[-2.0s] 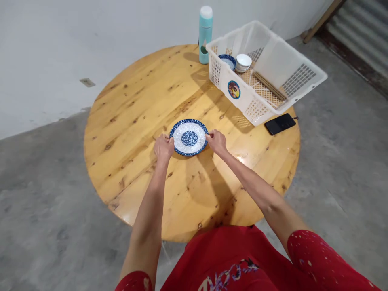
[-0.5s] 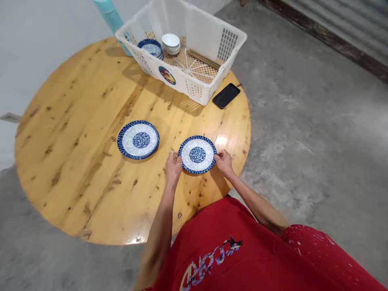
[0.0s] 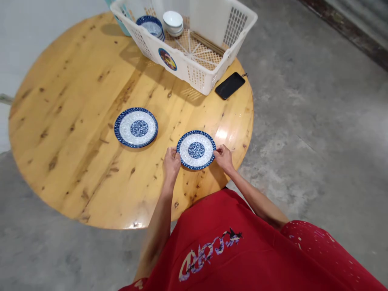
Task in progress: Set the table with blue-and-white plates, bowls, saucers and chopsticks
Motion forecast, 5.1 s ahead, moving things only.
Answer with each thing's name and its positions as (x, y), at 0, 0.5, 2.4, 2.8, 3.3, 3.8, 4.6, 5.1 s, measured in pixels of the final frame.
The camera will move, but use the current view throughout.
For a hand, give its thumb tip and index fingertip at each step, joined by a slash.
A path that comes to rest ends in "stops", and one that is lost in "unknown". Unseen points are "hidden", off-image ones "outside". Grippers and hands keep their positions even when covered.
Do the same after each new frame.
right hand: (215, 152)/(215, 151) (219, 149)/(218, 150) (212, 155)/(212, 158) (213, 153)/(212, 155) (233, 174)/(231, 176) (228, 176)/(226, 175) (232, 181)/(229, 181) (221, 198)/(219, 196)

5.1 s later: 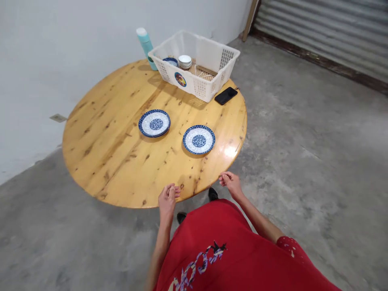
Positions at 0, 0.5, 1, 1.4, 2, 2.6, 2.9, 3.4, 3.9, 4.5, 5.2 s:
blue-and-white plate: (155, 124) (155, 124) (155, 124) (155, 124) (155, 124) (153, 123) (155, 123) (139, 137) (128, 168) (131, 165) (134, 161)
left hand: (174, 186)/(174, 185) (133, 217)/(137, 214) (140, 199)/(143, 198) (144, 183)/(147, 184) (130, 154)/(135, 156) (141, 124)/(139, 124) (140, 124)/(139, 123) (120, 135)/(121, 136) (114, 164)/(113, 164) (116, 160)/(117, 161) (119, 157)/(120, 158)
right hand: (221, 174)/(220, 176) (187, 200)/(187, 200) (201, 156)/(199, 159) (199, 153)/(198, 152) (185, 153)/(185, 159) (166, 126)/(167, 128) (170, 127)/(171, 128) (154, 146)/(154, 147) (140, 178)/(139, 179) (141, 175)/(142, 175) (145, 170)/(146, 169)

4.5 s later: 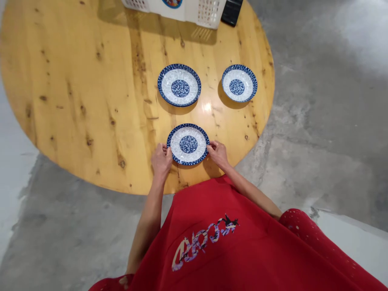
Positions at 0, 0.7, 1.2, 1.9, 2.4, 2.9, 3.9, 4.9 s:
left hand: (169, 149)/(168, 149) (170, 144)/(169, 145) (161, 166)/(161, 166) (176, 196)/(175, 195) (145, 202)/(146, 198) (106, 217)/(110, 212) (123, 169)/(126, 168) (121, 115)/(125, 120)
right hand: (208, 147)/(205, 147) (208, 140)/(205, 140) (241, 161)/(236, 162) (246, 163)/(242, 162) (228, 182)/(225, 179) (197, 189)/(196, 188) (194, 156)/(194, 156) (208, 141)/(206, 142)

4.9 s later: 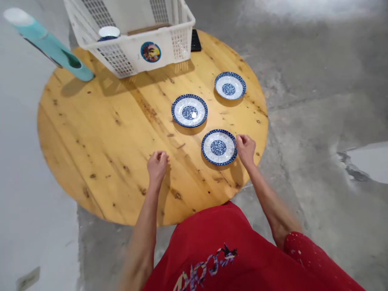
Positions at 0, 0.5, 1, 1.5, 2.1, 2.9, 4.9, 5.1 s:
blue-and-white plate: (190, 111) (190, 110) (191, 110) (163, 139) (142, 171) (145, 164) hidden (145, 167)
left hand: (165, 154)/(167, 156) (177, 115)/(173, 117) (177, 109)/(174, 114) (144, 147)/(141, 147) (120, 174)/(120, 174) (124, 164)/(125, 163) unknown
right hand: (239, 138)/(235, 140) (207, 110)/(206, 112) (206, 108)/(208, 111) unknown

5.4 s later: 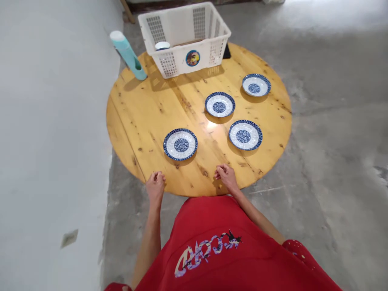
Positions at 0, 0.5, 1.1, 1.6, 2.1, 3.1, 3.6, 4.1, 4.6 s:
blue-and-white plate: (220, 105) (220, 105) (220, 105) (220, 105) (220, 106) (156, 112) (144, 107) stops
left hand: (160, 174)/(163, 176) (149, 216)/(153, 215) (99, 203)/(105, 201) (109, 185)/(114, 184) (128, 159)/(131, 162) (135, 109)/(137, 115) (128, 104)/(124, 107) (128, 101)/(127, 106) (129, 103)/(128, 107)
right hand: (217, 168)/(217, 169) (197, 184)/(198, 184) (180, 181)/(183, 181) (211, 147)/(210, 148) (214, 118)/(211, 121) (161, 120)/(160, 120) (147, 116)/(145, 115) stops

